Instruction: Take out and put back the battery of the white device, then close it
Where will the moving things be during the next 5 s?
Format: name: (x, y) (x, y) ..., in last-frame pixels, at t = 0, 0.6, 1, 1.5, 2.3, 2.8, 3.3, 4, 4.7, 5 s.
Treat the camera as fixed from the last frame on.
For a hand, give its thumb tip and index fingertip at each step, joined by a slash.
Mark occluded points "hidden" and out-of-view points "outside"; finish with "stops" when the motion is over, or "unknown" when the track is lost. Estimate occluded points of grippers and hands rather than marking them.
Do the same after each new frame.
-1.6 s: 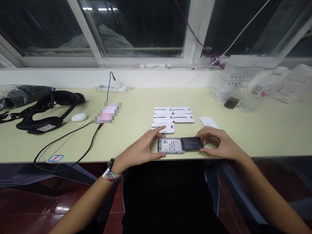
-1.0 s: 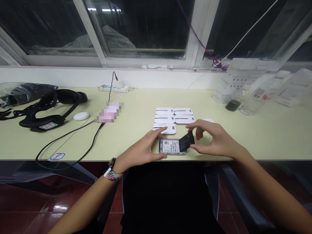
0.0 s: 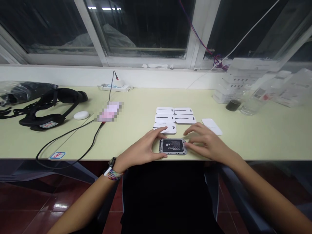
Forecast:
white pocket device with black stripe: (173, 147) (173, 147) (173, 148) (173, 146) (174, 146) (174, 144) (175, 144) (174, 148) (177, 148) (178, 143)
white back cover with stickers: (212, 126) (199, 136) (173, 145) (172, 144) (177, 143) (177, 141) (177, 141) (176, 145) (179, 145) hidden
left hand: (166, 154)/(168, 127) (166, 155)/(168, 127) (166, 156)/(168, 130) (166, 153)/(170, 140) (161, 151)/(170, 138) (161, 145)/(169, 140) (166, 150)/(170, 139) (165, 152)/(174, 142) (168, 156)/(175, 135) (168, 147)/(173, 133)
right hand: (187, 142)/(187, 146) (202, 134)/(195, 129) (176, 143)/(170, 138) (179, 143)/(175, 140) (187, 151)/(179, 141) (188, 143)/(182, 142) (189, 145)/(183, 144) (187, 149)/(175, 141) (185, 151)/(177, 141) (186, 147)/(180, 134)

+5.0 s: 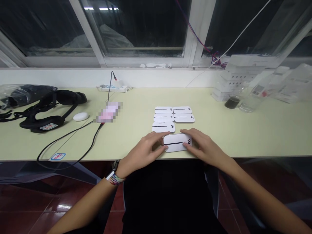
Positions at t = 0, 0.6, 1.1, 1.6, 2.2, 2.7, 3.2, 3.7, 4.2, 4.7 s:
white pocket device with black stripe: (177, 142) (177, 146) (181, 104) (180, 102) (179, 105) (179, 110) (179, 110) (181, 109) stops
white pocket device with black stripe: (184, 118) (184, 118) (184, 118) (184, 118) (183, 121) (183, 128) (183, 128) (182, 127) (187, 141) (170, 150)
white pocket device with black stripe: (182, 110) (182, 110) (182, 110) (182, 110) (179, 112) (179, 119) (180, 119) (183, 117) stops
left hand: (167, 146)/(172, 133) (163, 140)/(169, 129) (163, 140)/(169, 131) (164, 141)/(169, 131) (164, 141)/(169, 131) (164, 141)/(169, 131) (165, 141)/(170, 131) (164, 141)/(170, 131) (166, 144)/(172, 130) (167, 156)/(176, 133)
right hand: (185, 145)/(179, 133) (181, 152)/(175, 143) (183, 105)/(180, 103) (182, 103)/(178, 100) (180, 111)/(176, 108) (180, 115)/(176, 112) (180, 116)/(176, 112) (191, 135)/(183, 129) (195, 146)/(187, 141) (180, 143)/(174, 140)

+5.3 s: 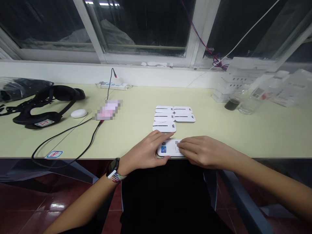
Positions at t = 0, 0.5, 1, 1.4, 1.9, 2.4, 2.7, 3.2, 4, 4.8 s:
white back cover with stickers: (172, 148) (170, 149) (171, 149) (172, 148) (173, 148) (174, 147) (175, 146) (218, 134) (218, 125) (218, 125)
left hand: (166, 156)/(177, 134) (167, 156)/(177, 133) (166, 158)/(176, 132) (166, 158)/(176, 131) (167, 158)/(176, 129) (166, 157)/(177, 132) (166, 157)/(177, 132) (168, 155)/(176, 132) (164, 153)/(172, 129) (165, 154)/(165, 120)
right hand: (187, 153)/(180, 154) (182, 153)/(180, 155) (184, 159)/(175, 152) (181, 157)/(173, 143) (183, 156)/(173, 142) (181, 156)/(173, 145) (184, 152)/(182, 150) (222, 135)/(220, 128) (205, 135)/(204, 136) (166, 147)/(167, 148)

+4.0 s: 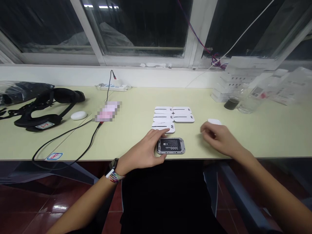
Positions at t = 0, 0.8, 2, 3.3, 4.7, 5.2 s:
black battery: (171, 145) (166, 144) (170, 141) (193, 142) (193, 141) (183, 138)
left hand: (163, 154)/(171, 130) (164, 154)/(163, 121) (165, 152)/(161, 119) (165, 153)/(165, 123) stops
right hand: (204, 135)/(203, 136) (165, 147)/(166, 149) (165, 147)/(163, 141) (200, 146)/(198, 135) (199, 145)/(196, 134) (186, 142)/(178, 126)

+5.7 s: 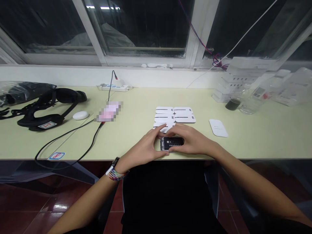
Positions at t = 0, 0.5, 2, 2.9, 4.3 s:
white back cover with stickers: (218, 128) (217, 127) (174, 144) (176, 143) (178, 144)
left hand: (169, 153)/(167, 124) (168, 153)/(167, 125) (169, 153)/(172, 129) (167, 152)/(172, 138) (167, 154)/(173, 140)
right hand: (170, 149)/(165, 140) (209, 122)/(213, 124) (186, 152)/(168, 144) (188, 151)/(180, 142) (187, 153)/(180, 144)

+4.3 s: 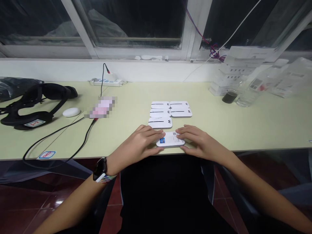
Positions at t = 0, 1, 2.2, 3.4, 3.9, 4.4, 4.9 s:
white pocket device with black stripe: (171, 142) (171, 142) (175, 141) (176, 99) stops
left hand: (163, 149)/(168, 135) (163, 155)/(175, 141) (168, 136)/(171, 132) (159, 133)/(165, 125) stops
right hand: (182, 147)/(176, 139) (182, 154)/(172, 141) (177, 149)/(172, 136) (177, 100)/(173, 99) (180, 100)/(174, 99) (173, 103)/(171, 99) (174, 105)/(172, 101)

